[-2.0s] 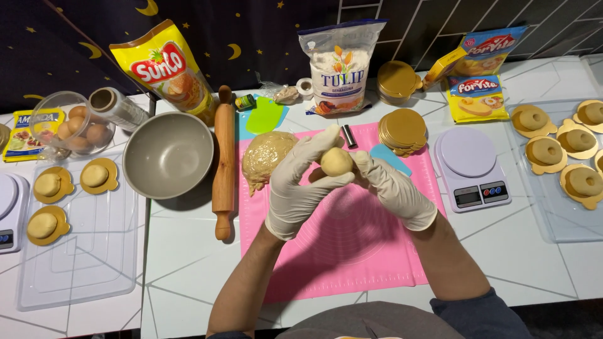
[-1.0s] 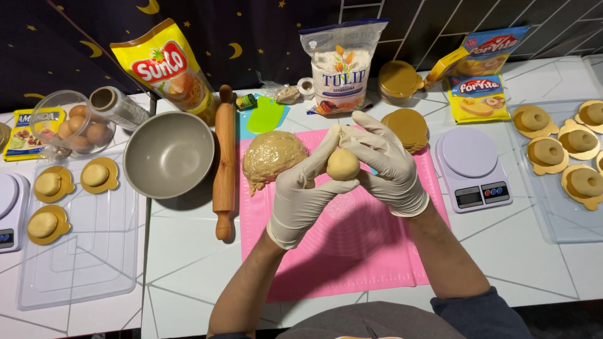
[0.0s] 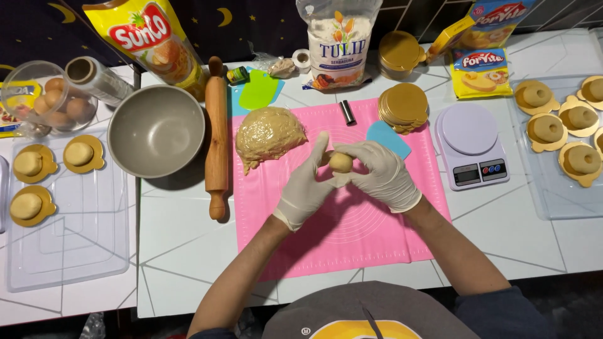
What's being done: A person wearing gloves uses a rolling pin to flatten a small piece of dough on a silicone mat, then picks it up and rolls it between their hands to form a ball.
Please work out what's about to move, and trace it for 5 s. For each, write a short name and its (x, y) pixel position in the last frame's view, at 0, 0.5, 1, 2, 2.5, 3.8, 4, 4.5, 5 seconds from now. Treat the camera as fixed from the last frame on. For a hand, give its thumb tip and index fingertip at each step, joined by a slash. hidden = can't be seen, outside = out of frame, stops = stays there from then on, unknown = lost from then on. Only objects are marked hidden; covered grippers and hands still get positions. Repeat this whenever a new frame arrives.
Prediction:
small piece of dough: (340, 163) (340, 179) (337, 180) (332, 179) (331, 178) (337, 178) (338, 180) (334, 177) (332, 176)
left hand: (348, 178)/(323, 132) (337, 198)/(323, 165) (340, 202)/(322, 167) (330, 196)/(315, 165) (328, 196)/(316, 166) (360, 217)/(348, 175) (353, 208)/(339, 169) (332, 200)/(317, 166) (321, 201)/(313, 168)
right hand: (334, 178)/(339, 149) (342, 194)/(343, 166) (341, 192)/(341, 167) (334, 197)/(323, 171) (336, 200)/(326, 174) (365, 173)/(351, 156) (363, 175)/(349, 158) (332, 198)/(330, 168) (331, 194)/(327, 165)

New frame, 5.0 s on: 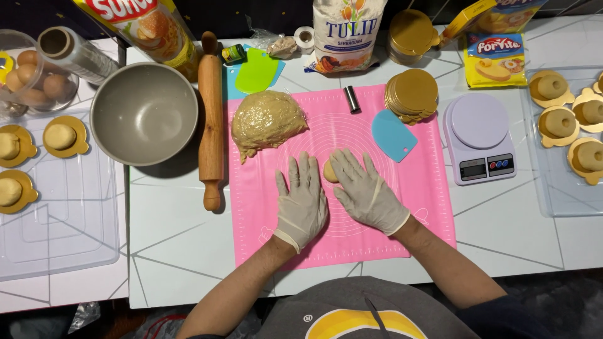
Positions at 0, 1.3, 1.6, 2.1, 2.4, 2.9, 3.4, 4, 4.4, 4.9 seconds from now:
left hand: (323, 194)/(315, 159) (322, 189)/(308, 155) (320, 187)/(309, 155) (322, 188)/(312, 156) (332, 194)/(322, 160) (341, 196)/(337, 158) (346, 201)/(341, 165) (324, 194)/(318, 159) (325, 194)/(317, 158) (336, 201)/(345, 165)
right hand: (334, 188)/(330, 158) (330, 203)/(331, 172) (322, 198)/(324, 165) (324, 207)/(321, 172) (335, 207)/(333, 174) (344, 193)/(345, 164) (344, 190)/(341, 161) (328, 197)/(327, 166) (331, 200)/(325, 172) (340, 209)/(334, 182)

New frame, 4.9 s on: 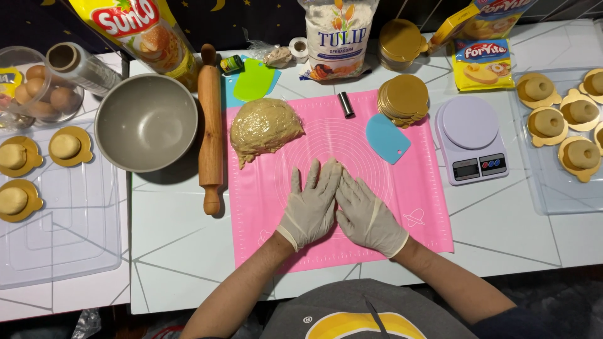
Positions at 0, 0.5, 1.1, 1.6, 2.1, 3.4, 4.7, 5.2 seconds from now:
left hand: (333, 203)/(340, 168) (332, 197)/(328, 164) (335, 200)/(325, 172) (320, 198)/(305, 166) (329, 203)/(327, 166) (328, 197)/(315, 163) (328, 197)/(331, 163) (329, 198)/(334, 164)
right hand: (336, 211)/(330, 183) (339, 207)/(336, 181) (334, 191)/(324, 166) (324, 195)/(319, 168) (329, 207)/(323, 180) (329, 195)/(328, 164) (333, 211)/(327, 182) (340, 206)/(333, 181)

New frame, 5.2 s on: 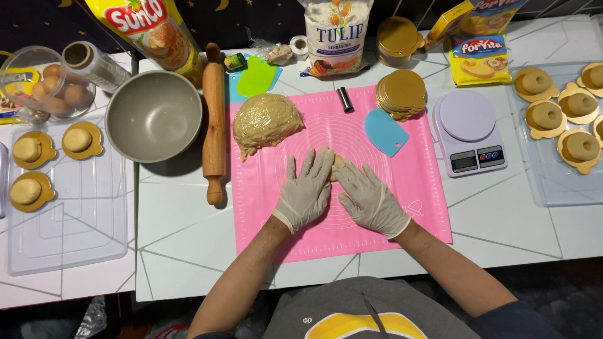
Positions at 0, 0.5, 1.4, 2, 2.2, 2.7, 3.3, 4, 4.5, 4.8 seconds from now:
left hand: (328, 187)/(332, 153) (326, 182)/(320, 148) (329, 188)/(316, 156) (345, 200)/(342, 166) (347, 203)/(340, 165) (325, 181)/(307, 149) (316, 180)/(310, 151) (319, 185)/(310, 154) (335, 194)/(331, 163) (338, 197)/(333, 163)
right hand: (338, 194)/(331, 169) (346, 186)/(343, 159) (343, 190)/(342, 158) (347, 186)/(345, 157) (349, 184)/(346, 157) (334, 188)/(327, 161) (325, 186)/(319, 159) (326, 192)/(318, 165) (339, 192)/(332, 166) (336, 187)/(333, 161)

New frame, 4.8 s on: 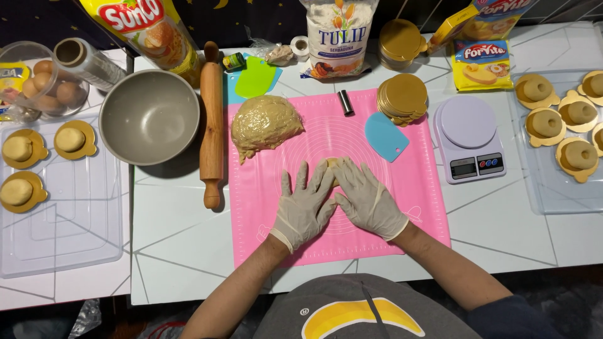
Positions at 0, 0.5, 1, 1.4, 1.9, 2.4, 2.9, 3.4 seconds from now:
left hand: (336, 203)/(333, 169) (319, 186)/(308, 158) (319, 187)/(308, 159) (325, 190)/(317, 160) (331, 197)/(332, 162) (330, 193)/(326, 159) (345, 203)/(338, 168) (324, 187)/(310, 156)
right hand: (335, 194)/(333, 168) (325, 187)/(321, 159) (320, 193)/(315, 169) (338, 192)/(331, 171) (335, 202)/(327, 175) (345, 197)/(341, 169) (347, 183)/(346, 156) (333, 190)/(336, 159)

